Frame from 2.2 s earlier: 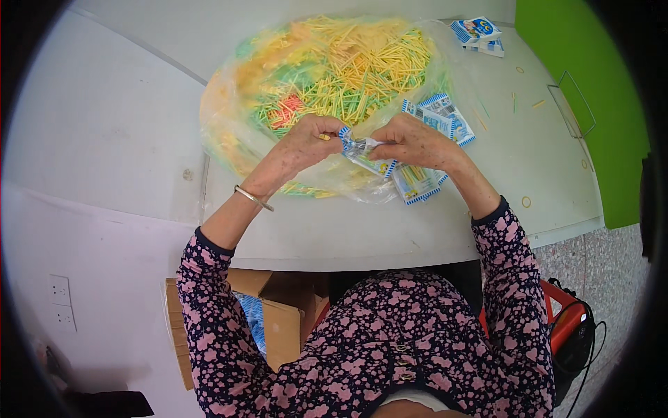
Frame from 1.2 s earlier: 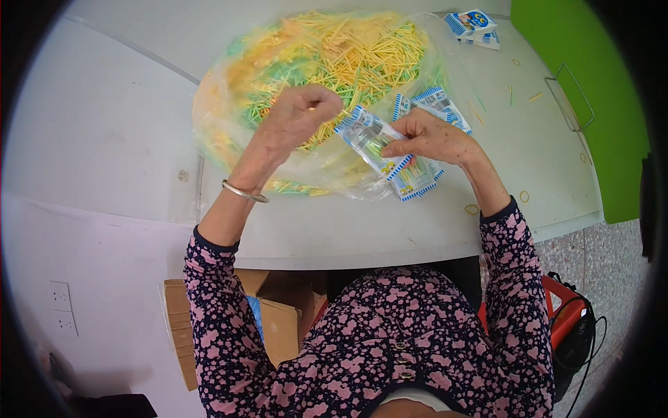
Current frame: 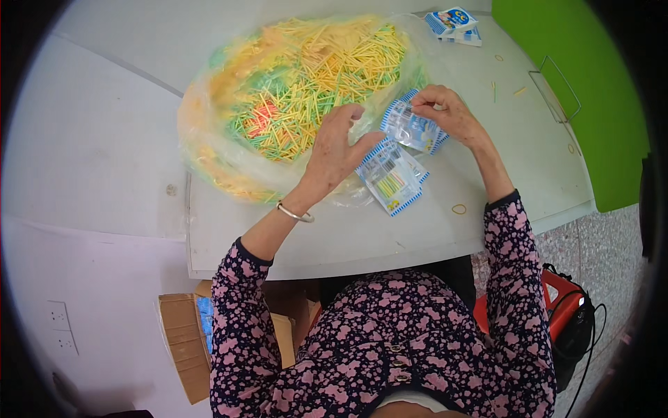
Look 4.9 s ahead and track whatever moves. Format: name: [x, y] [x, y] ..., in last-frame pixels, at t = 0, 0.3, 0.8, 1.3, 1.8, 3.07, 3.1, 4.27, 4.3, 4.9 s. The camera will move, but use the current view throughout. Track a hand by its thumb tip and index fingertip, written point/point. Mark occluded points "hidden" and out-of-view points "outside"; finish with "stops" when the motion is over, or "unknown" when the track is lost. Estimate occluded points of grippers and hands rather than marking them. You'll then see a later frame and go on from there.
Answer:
blue and white striped packet: [411, 125] [393, 121] [373, 140] [396, 98] [399, 98] [306, 46] [302, 46] [307, 56] [308, 58] [308, 65]
bunch of yellow and green sticks: hidden hidden hidden hidden hidden [298, 100] [302, 103] [270, 84] [270, 81] [264, 84]
left hand: [381, 140]/[364, 110] [386, 117]/[381, 111] [354, 120]/[352, 111] [321, 131]/[300, 112] [315, 113]/[303, 105] [303, 88]/[313, 94] [306, 89]/[317, 94] [282, 75]/[293, 76] [280, 71]/[291, 72] [298, 77]/[304, 78]
right hand: [417, 111]/[416, 106] [402, 114]/[400, 112] [384, 126]/[390, 134] [414, 90]/[417, 105] [416, 92]/[420, 106] [322, 47]/[313, 49] [314, 48]/[306, 49] [316, 53]/[309, 54] [317, 58]/[308, 59] [317, 66]/[310, 62]

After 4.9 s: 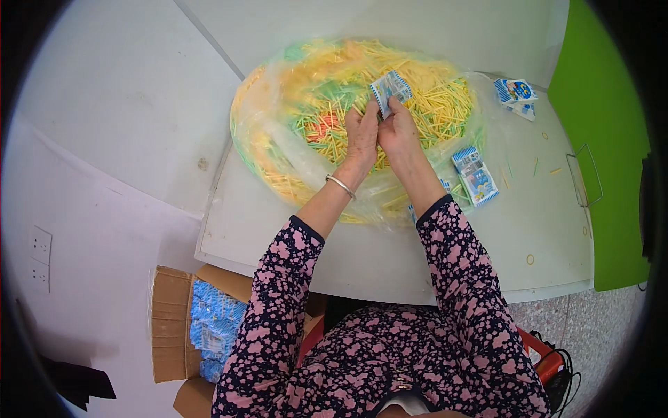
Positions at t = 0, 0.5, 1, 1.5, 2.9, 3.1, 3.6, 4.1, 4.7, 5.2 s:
blue and white striped packet: [391, 94] [389, 110] [397, 138] [396, 145] [390, 135] [391, 140] [399, 142] [402, 142] [410, 142] [419, 132]
bunch of yellow and green sticks: [343, 96] [340, 96] [355, 88] [362, 100] [391, 139] [392, 146] [401, 148] [404, 147] [411, 146] [421, 141]
left hand: [378, 101]/[381, 104] [342, 78]/[356, 88] [352, 68]/[374, 81] [362, 78]/[388, 93] [366, 76]/[386, 97] [372, 66]/[401, 102] [397, 83]/[408, 111] [387, 74]/[413, 108] [412, 92]/[410, 100] [425, 132]/[421, 124]
right hand: [392, 96]/[386, 90] [401, 104]/[398, 110] [404, 135]/[402, 144] [404, 142]/[404, 152] [398, 133]/[389, 131] [401, 140]/[393, 138] [406, 138]/[396, 137] [414, 136]/[400, 129] [416, 137]/[402, 131] [426, 146]/[415, 137]

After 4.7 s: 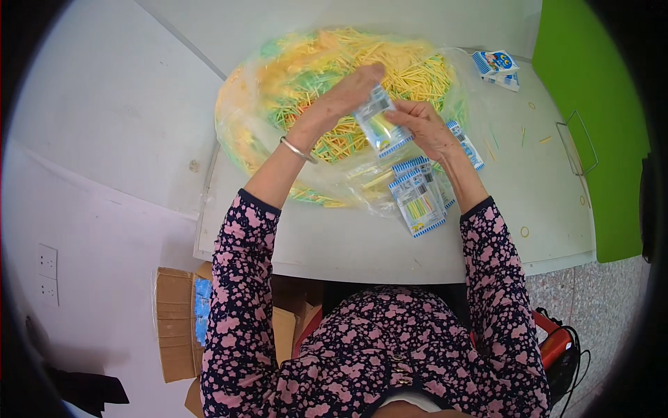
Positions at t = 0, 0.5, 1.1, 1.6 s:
blue and white striped packet: [382, 121] [388, 110] [411, 191] [404, 198]
bunch of yellow and green sticks: [384, 125] [391, 119] [411, 198] [402, 204]
left hand: [378, 72]/[381, 81] [394, 110]/[392, 103] [405, 192]/[402, 170] [417, 152]/[407, 122]
right hand: [388, 116]/[375, 112] [399, 124]/[388, 116] [452, 149]/[453, 136] [465, 136]/[472, 131]

